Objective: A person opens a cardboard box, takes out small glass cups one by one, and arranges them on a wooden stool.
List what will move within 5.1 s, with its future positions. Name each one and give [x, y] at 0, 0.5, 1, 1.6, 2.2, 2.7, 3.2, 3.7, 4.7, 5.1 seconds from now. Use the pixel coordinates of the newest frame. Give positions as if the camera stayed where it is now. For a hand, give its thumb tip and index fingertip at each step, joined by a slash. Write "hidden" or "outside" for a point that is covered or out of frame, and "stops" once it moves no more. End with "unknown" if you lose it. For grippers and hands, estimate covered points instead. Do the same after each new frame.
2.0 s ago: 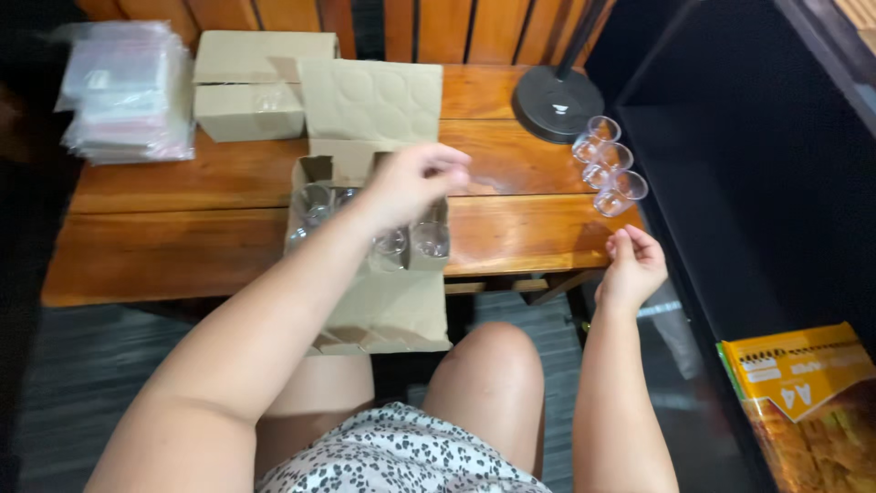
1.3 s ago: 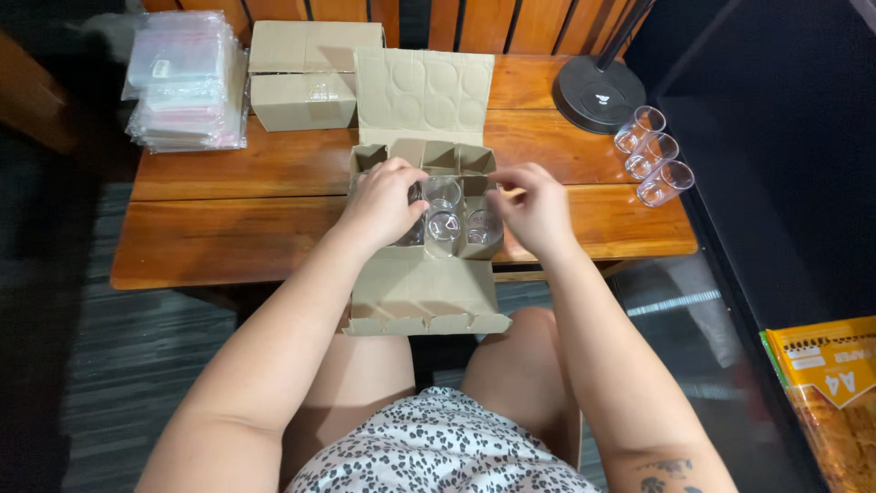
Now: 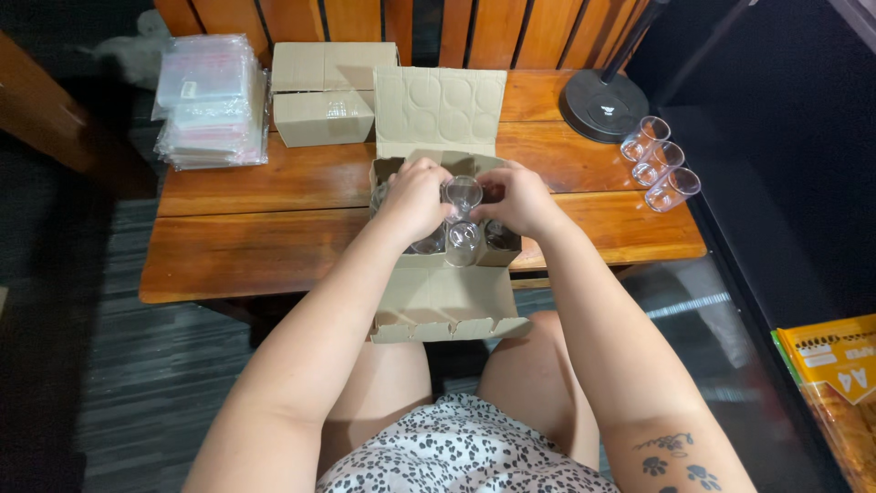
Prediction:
small clear glass cup: [461, 196] [540, 166] [600, 181] [605, 163] [612, 150] [621, 138] stops
left hand: [452, 218]/[454, 190] [535, 188]/[542, 154] [600, 198]/[606, 164] [610, 177]/[612, 147] [620, 174]/[598, 152] [635, 175]/[612, 152] [643, 160]/[621, 149] [633, 171]/[622, 147] [466, 247]/[463, 211] [456, 263]/[456, 227]
right hand: [474, 227]/[478, 192] [541, 195]/[559, 161] [594, 201]/[620, 177] [597, 174]/[631, 151] [604, 171]/[617, 172] [615, 167]/[624, 157] [602, 180]/[627, 148] [601, 176]/[627, 143] [508, 211]/[513, 192] [474, 264]/[469, 232]

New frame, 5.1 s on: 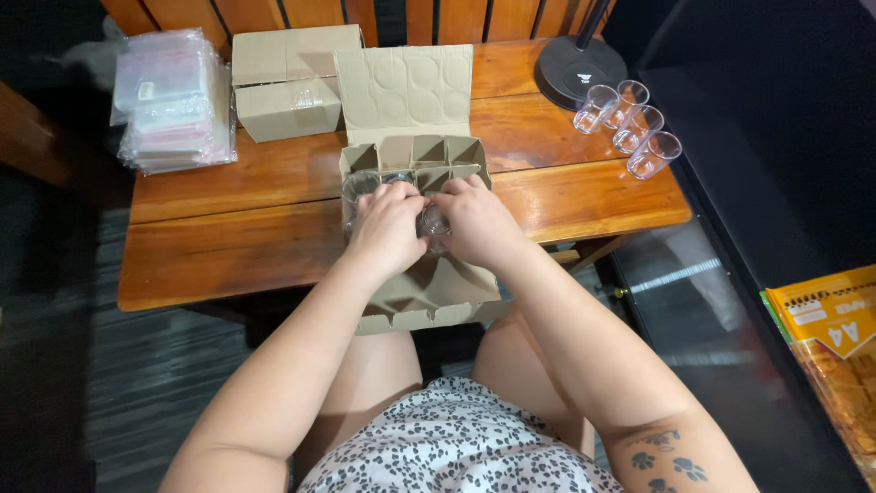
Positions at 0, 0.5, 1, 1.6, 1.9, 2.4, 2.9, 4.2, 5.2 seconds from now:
small clear glass cup: [433, 223] [432, 221] [449, 202] [498, 143] [530, 145] [564, 165] [592, 151] [606, 137] [602, 135]
left hand: [429, 252]/[426, 215] [431, 251]/[426, 218] [440, 219]/[429, 198] [507, 165]/[487, 172] [550, 173]/[523, 150] [580, 194]/[564, 162] [616, 176]/[598, 142] [637, 168]/[621, 146] [456, 229]/[461, 204]
right hand: [448, 251]/[440, 220] [448, 254]/[442, 224] [448, 231]/[448, 193] [497, 173]/[532, 148] [526, 175]/[559, 148] [562, 196]/[589, 173] [593, 171]/[607, 154] [602, 150]/[618, 150] [499, 211]/[499, 193]

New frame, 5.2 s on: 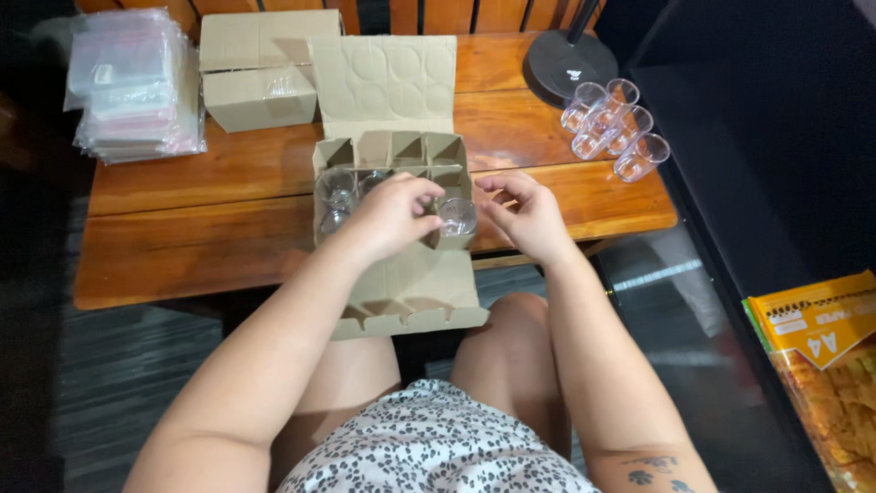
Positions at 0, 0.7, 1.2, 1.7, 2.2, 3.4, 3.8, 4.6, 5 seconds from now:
small clear glass cup: [454, 219] [452, 214] [450, 207] [459, 188] [534, 169] [609, 163] stops
left hand: [438, 230]/[444, 203] [437, 234]/[436, 210] [440, 233]/[433, 199] [453, 218]/[454, 174] [533, 197]/[541, 150] [613, 199]/[603, 171] [616, 201]/[608, 169] [447, 163]/[448, 140] [355, 198]/[351, 179]
right hand: [484, 211]/[484, 192] [470, 240]/[467, 201] [455, 242]/[459, 201] [461, 224]/[470, 176] [517, 199]/[547, 161] [597, 176]/[629, 170] [603, 176]/[631, 170] [592, 191]/[603, 190] [461, 172]/[468, 168]

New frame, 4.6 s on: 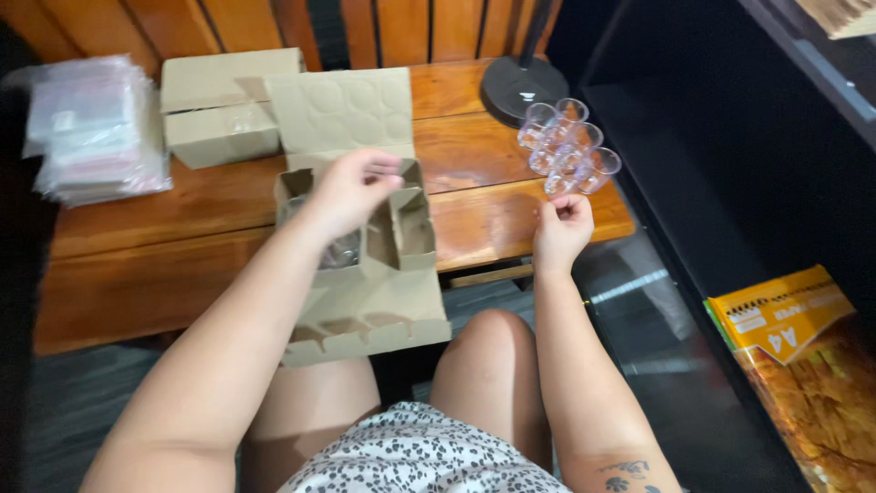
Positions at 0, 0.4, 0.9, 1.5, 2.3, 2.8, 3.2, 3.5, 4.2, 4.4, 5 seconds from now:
small clear glass cup: [342, 251] [342, 251] [342, 251] [339, 247] [389, 189] [469, 175] [491, 160] [495, 156] [507, 131] stops
left hand: [402, 190]/[402, 167] [317, 228]/[312, 210] [319, 278]/[318, 245] [327, 280]/[322, 244] [384, 220]/[372, 172] [472, 203]/[468, 161] [498, 182]/[494, 150] [506, 174]/[496, 144] [522, 151]/[507, 132] [524, 153]/[510, 133] [528, 152]/[501, 125]
right hand: [548, 208]/[557, 207] [418, 198]/[424, 193] [356, 271]/[351, 242] [350, 276]/[352, 243] [393, 222]/[403, 171] [459, 202]/[490, 170] [478, 177]/[508, 153] [488, 165]/[516, 144] [497, 156]/[523, 139] stops

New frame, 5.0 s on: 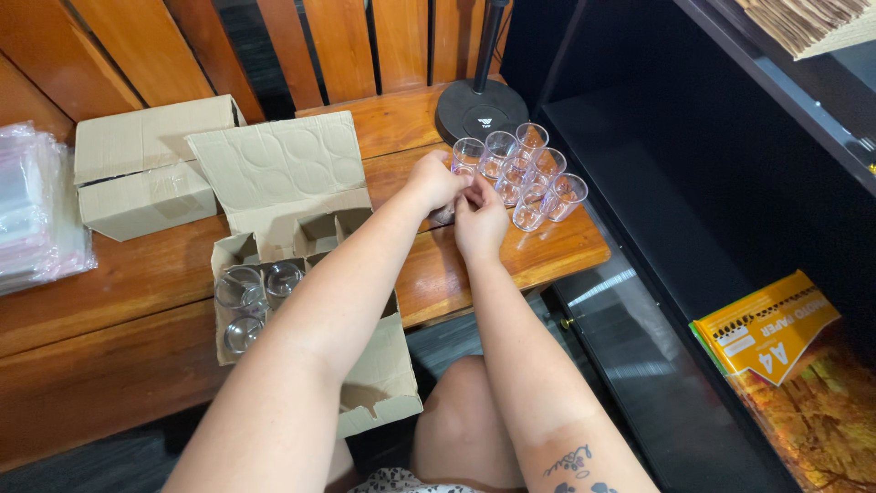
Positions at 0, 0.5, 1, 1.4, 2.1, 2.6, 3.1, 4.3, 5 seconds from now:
small clear glass cup: [283, 281] [283, 281] [283, 281] [283, 286] [281, 279] [283, 280] [312, 237] [459, 194] [477, 187]
left hand: [489, 186]/[458, 157] [330, 215]/[318, 188] [269, 300]/[263, 278] [268, 306]/[267, 281] [270, 306]/[267, 278] [271, 307]/[269, 283] [293, 262]/[273, 241] [485, 224]/[462, 187] [492, 218]/[474, 192]
right hand: [458, 197]/[477, 167] [446, 222]/[440, 217] [350, 251]/[338, 246] [297, 310]/[281, 278] [295, 313]/[285, 275] [281, 322]/[282, 276] [295, 278]/[319, 225] [459, 222]/[471, 201] [467, 215]/[492, 194]

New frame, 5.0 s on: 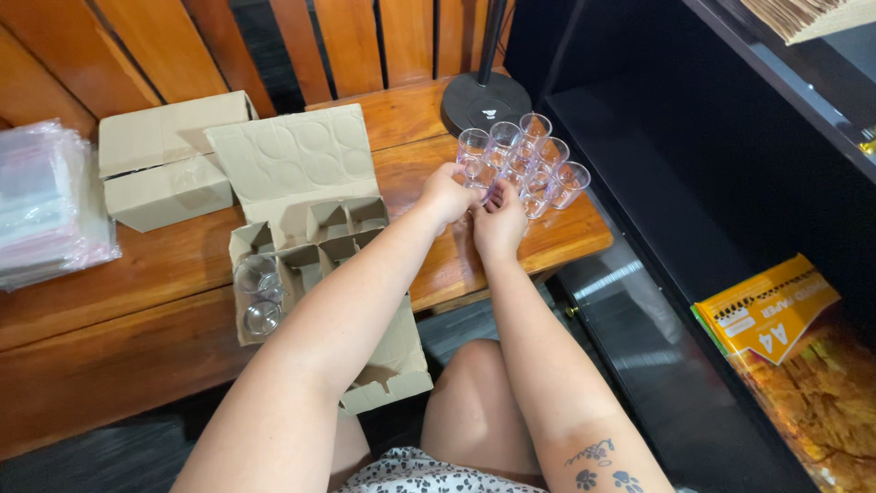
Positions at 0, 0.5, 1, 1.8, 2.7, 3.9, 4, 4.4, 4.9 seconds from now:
small clear glass cup: [257, 277] [257, 277] [257, 277] [257, 277] [257, 277] [263, 229] [293, 216] [454, 191] [507, 200]
left hand: [497, 204]/[480, 179] [498, 200]/[480, 175] [514, 204]/[488, 182] [421, 219]/[416, 193] [238, 317]/[229, 289] [265, 268]/[237, 216] [297, 254]/[272, 199] [458, 223]/[453, 170] [517, 225]/[506, 200]
right hand: [472, 202]/[496, 181] [487, 190]/[502, 184] [494, 193]/[492, 196] [473, 194]/[477, 198] [284, 288]/[274, 268] [278, 268]/[277, 215] [307, 255]/[311, 202] [456, 226]/[474, 187] [492, 227]/[526, 192]

